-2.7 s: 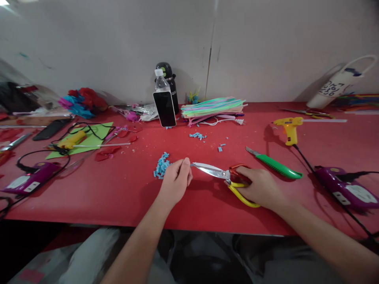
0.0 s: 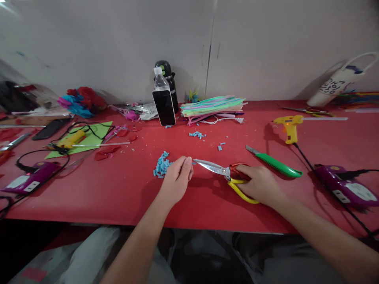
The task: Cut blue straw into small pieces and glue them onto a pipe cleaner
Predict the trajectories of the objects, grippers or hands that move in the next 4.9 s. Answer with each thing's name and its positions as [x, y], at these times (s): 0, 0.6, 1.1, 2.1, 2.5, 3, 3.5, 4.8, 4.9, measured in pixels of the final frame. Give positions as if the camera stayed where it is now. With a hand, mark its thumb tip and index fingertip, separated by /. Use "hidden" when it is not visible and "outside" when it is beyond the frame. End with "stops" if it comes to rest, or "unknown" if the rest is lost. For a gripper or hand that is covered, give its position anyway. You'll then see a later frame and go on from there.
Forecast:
left hand: [191, 159]/[191, 175] [189, 159]/[186, 177] [189, 158]/[185, 178] [188, 158]/[183, 176] [189, 159]/[184, 178] [189, 158]/[185, 177] [189, 159]/[185, 175] stops

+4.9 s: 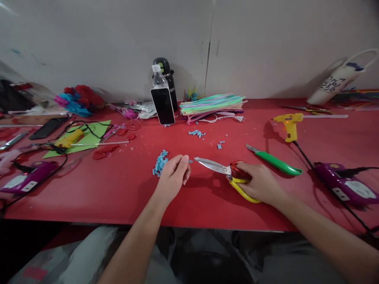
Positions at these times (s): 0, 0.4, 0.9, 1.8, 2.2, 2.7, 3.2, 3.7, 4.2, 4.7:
red and yellow handled scissors: [230, 171] [233, 169] [243, 155] [240, 155] [242, 156] [250, 159] [246, 162] [240, 155] [235, 146] [235, 151]
small blue straw piece: [219, 147] [219, 147] [219, 147] [219, 144] [220, 146] [210, 137] [211, 150] [207, 143] [198, 133] [201, 133]
small blue straw piece: [220, 146] [220, 146] [220, 146] [220, 144] [221, 147] [211, 139] [209, 152] stops
left hand: [188, 157]/[186, 172] [175, 153]/[169, 165] [213, 151]/[214, 148] [218, 142]/[218, 145] [218, 144]/[216, 150] [210, 135]/[209, 140] [210, 149]/[213, 151] [209, 141]/[209, 142] [198, 129]/[193, 141] [199, 128]/[195, 143]
right hand: [234, 179]/[242, 179] [233, 177]/[242, 176] [236, 162]/[251, 167] [236, 164]/[248, 167] [241, 166]/[249, 168] [249, 167]/[253, 164] [249, 169]/[256, 170] [242, 162]/[248, 163] [235, 154]/[240, 155] [233, 159]/[244, 158]

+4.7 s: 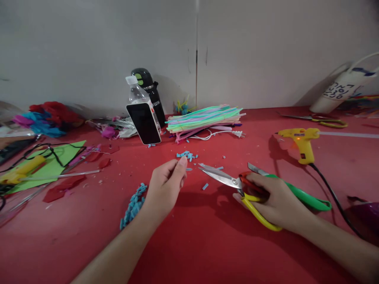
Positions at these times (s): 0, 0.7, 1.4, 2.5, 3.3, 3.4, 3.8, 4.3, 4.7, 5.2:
small blue straw piece: [189, 170] [194, 172] [197, 172] [198, 172] [198, 173] [198, 173] [198, 173] [194, 174] stops
left hand: [186, 160]/[182, 181] [192, 166]/[190, 182] [194, 169]/[193, 180] [194, 169]/[193, 180] [194, 170]/[193, 182] [194, 169]/[192, 182] [195, 169]/[193, 180] [191, 167]/[189, 188] [193, 168]/[189, 189] [192, 168]/[189, 191]
right hand: [238, 197]/[252, 196] [244, 200]/[257, 201] [247, 199]/[258, 200] [246, 199]/[258, 200] [244, 199]/[259, 201] [244, 199]/[258, 201] [245, 198]/[259, 200] [245, 199]/[259, 201] stops

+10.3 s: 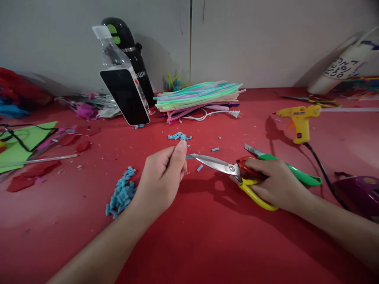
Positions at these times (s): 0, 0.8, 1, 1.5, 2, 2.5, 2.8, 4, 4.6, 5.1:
small blue straw piece: [200, 167] [200, 167] [200, 167] [200, 167] [200, 167] [200, 167] [200, 167] [202, 160] [185, 146] [187, 144]
left hand: [185, 145]/[181, 175] [186, 145]/[182, 175] [186, 145]/[181, 175] [186, 144]/[182, 173] [186, 147]/[183, 170] [186, 147]/[181, 168] [183, 139]/[183, 155] [195, 159]/[195, 164] [182, 151]/[185, 146] [182, 147]/[182, 153]

